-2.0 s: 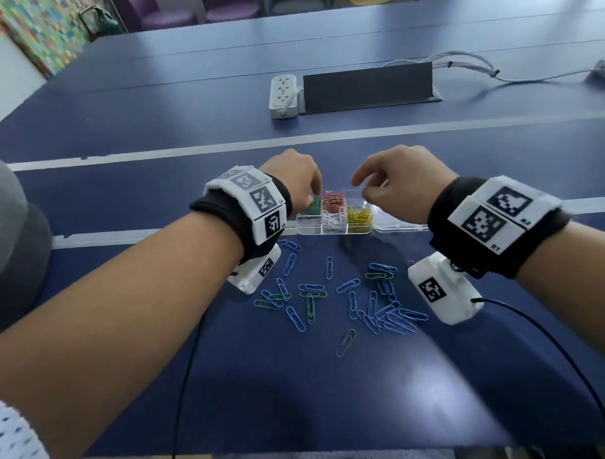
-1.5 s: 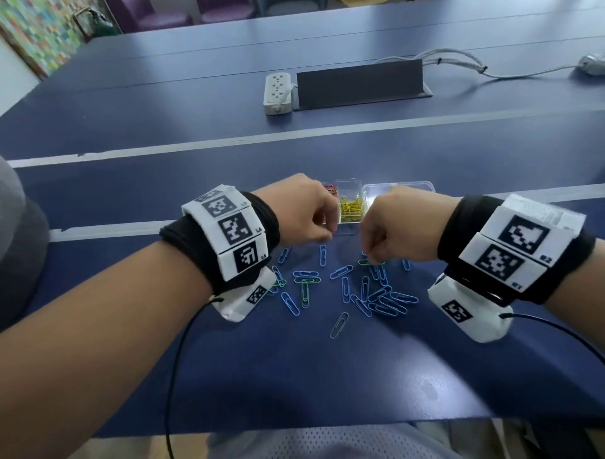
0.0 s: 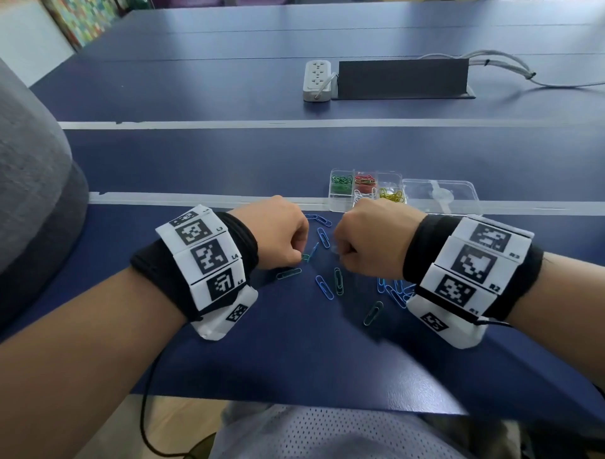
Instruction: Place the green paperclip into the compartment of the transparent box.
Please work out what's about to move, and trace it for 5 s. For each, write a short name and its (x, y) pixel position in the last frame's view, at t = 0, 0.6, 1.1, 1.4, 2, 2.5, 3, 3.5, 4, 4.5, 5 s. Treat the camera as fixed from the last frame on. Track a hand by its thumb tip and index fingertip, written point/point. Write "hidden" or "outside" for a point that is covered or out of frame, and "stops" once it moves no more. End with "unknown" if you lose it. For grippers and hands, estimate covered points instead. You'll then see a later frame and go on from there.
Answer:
left hand: (301, 249)/(301, 253) (295, 216)/(288, 234) (299, 275)/(298, 262) (293, 261)/(290, 268) (285, 177)/(284, 201) (356, 160)/(348, 159) (353, 178)/(357, 164) (336, 167)/(363, 140) (328, 164)/(356, 139) (349, 172)/(358, 159) (333, 172)/(348, 151)
right hand: (342, 249)/(350, 253) (341, 237)/(336, 237) (344, 259)/(338, 263) (338, 257)/(309, 268) (337, 273)/(330, 281) (337, 267)/(326, 270) (390, 158)/(377, 168) (359, 161)/(356, 157) (363, 154)/(357, 157) (364, 168)/(367, 170) (349, 165)/(350, 164)

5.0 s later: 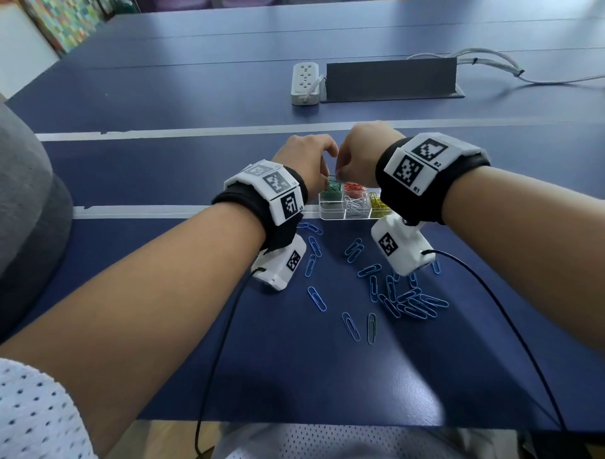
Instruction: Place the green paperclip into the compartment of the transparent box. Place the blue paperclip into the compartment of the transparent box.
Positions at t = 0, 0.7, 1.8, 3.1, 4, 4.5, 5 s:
left hand: (323, 179)/(337, 158) (328, 182)/(358, 149) (336, 241)/(332, 244) (376, 224)/(377, 229) (374, 245)/(378, 249) (389, 248)/(375, 254) (369, 266)/(381, 265)
right hand: (339, 171)/(340, 170) (358, 306)/(340, 308) (347, 167)/(336, 178) (427, 240)/(430, 250) (403, 245)/(383, 250) (407, 247)/(391, 244) (404, 204)/(390, 209)

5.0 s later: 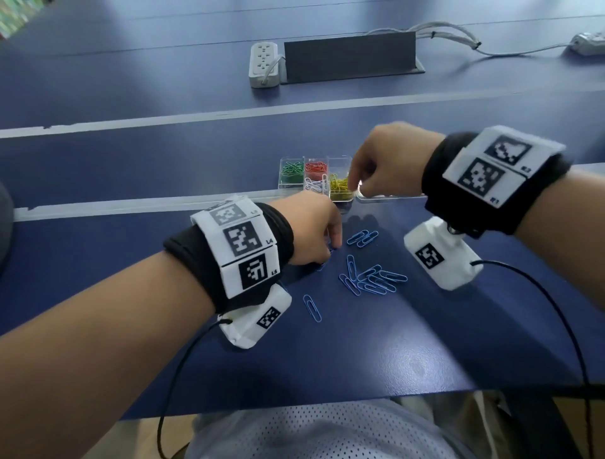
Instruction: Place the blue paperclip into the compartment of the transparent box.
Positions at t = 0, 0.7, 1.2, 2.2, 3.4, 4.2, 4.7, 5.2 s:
bunch of blue paperclips: (372, 280) (372, 280) (372, 280) (372, 280) (372, 280) (367, 270) (362, 268) (350, 200)
left hand: (330, 247)/(342, 245) (330, 140)/(339, 124) (339, 151)/(366, 134) (341, 244)/(342, 244) (356, 240)/(358, 247) (367, 245)/(370, 247) (355, 252)/(358, 260) (338, 189)/(333, 202)
right hand: (360, 182)/(348, 188) (341, 145)/(330, 134) (371, 146)/(355, 135) (364, 241)/(360, 248) (381, 236)/(363, 228) (388, 266)/(367, 258) (359, 283)/(360, 261) (379, 205)/(355, 204)

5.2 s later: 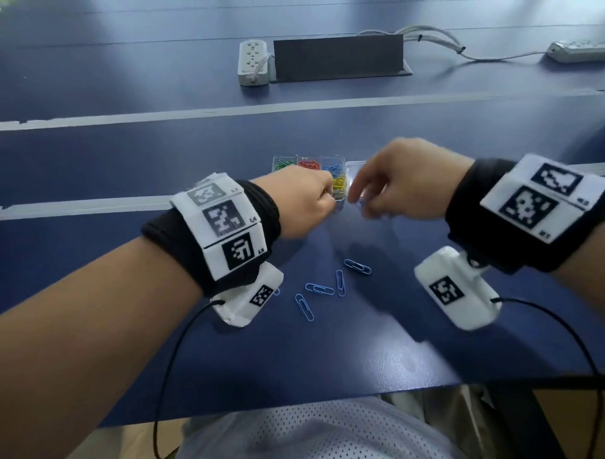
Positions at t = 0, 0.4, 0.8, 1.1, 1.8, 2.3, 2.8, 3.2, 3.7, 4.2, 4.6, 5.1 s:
blue paperclip: (340, 283) (340, 283) (340, 283) (340, 283) (340, 283) (340, 283) (355, 282) hidden hidden hidden hidden hidden
bunch of blue paperclips: (341, 199) (332, 150) (333, 167) (333, 167) (333, 167) (333, 167) (333, 167) (333, 167) (333, 167) (333, 167) (333, 167) hidden
left hand: (330, 189)/(324, 201) (319, 148)/(319, 153) (329, 147)/(332, 152) (331, 153)/(348, 153) (295, 219)/(301, 220) (284, 275)/(283, 277) (286, 277)/(295, 288) (312, 314)/(321, 296) (273, 277)/(289, 277) (237, 258)/(221, 257) (218, 249)/(232, 253) (244, 189)/(262, 180)
right hand: (370, 204)/(347, 203) (334, 143)/(323, 135) (352, 135)/(331, 142) (359, 140)/(341, 145) (351, 258)/(339, 251) (343, 262)/(316, 268) (341, 286)/(332, 287) (322, 278)/(312, 285) (322, 277)/(300, 273) (267, 223)/(274, 231) (257, 219)/(254, 216) (284, 153)/(271, 155)

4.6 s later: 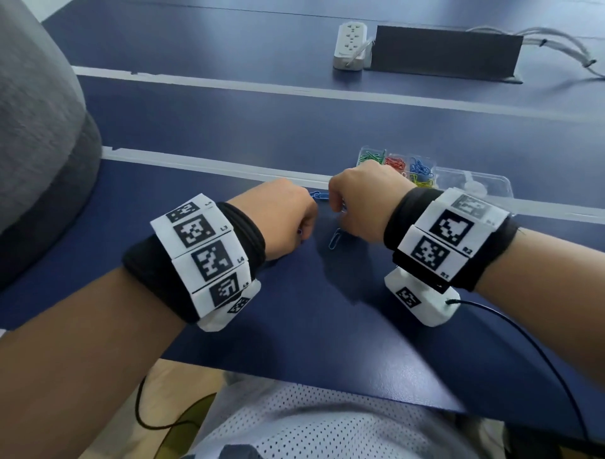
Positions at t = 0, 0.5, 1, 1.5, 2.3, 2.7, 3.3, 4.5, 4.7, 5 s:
blue paperclip: (336, 238) (336, 238) (336, 238) (336, 238) (336, 238) (336, 238) (336, 238) (334, 253) (344, 251) (358, 248)
blue paperclip: (320, 196) (320, 196) (320, 196) (320, 196) (320, 196) (320, 196) (330, 210) hidden hidden hidden
left hand: (297, 228)/(308, 235) (333, 175)/(350, 169) (369, 156)/(375, 126) (375, 152)/(380, 139) (298, 217)/(297, 200) (295, 200)/(303, 196) (321, 189)/(300, 182) (325, 158)/(331, 171) (354, 158)/(370, 150) (367, 163)/(383, 168)
right hand: (337, 207)/(332, 203) (381, 146)/(363, 146) (383, 137)/(364, 123) (396, 144)/(377, 145) (344, 196)/(338, 191) (345, 198)/(340, 196) (343, 194)/(331, 190) (331, 245)/(325, 247) (340, 242)/(328, 241) (366, 228)/(352, 227)

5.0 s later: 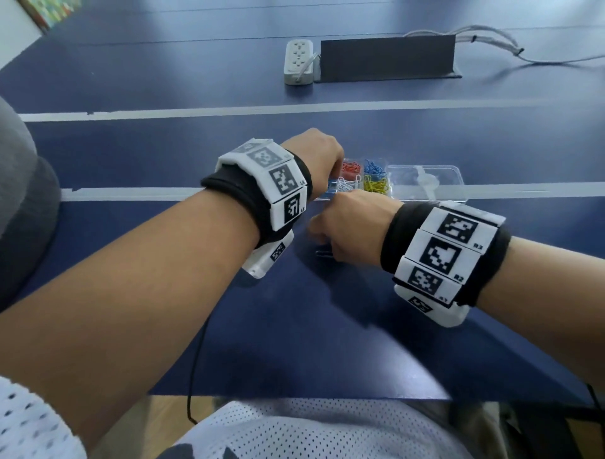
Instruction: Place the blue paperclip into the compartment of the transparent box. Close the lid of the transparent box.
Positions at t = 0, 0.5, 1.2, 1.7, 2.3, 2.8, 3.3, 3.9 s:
transparent box lid: (425, 182) (425, 182) (425, 182) (425, 182) (435, 149) (342, 172) (344, 171) (350, 173)
left hand: (321, 171)/(338, 173) (324, 169)/(342, 169) (309, 220)/(305, 162) (321, 208)/(319, 140) (321, 202)/(315, 161) (321, 207)/(309, 164) (329, 202)/(317, 159) (324, 209)/(308, 139)
right hand: (327, 234)/(316, 235) (323, 255)/(310, 255) (320, 158)/(311, 163) (379, 134)/(354, 145) (439, 174)/(428, 134) (352, 191)/(337, 152) (352, 190)/(340, 152) (358, 201)/(352, 137)

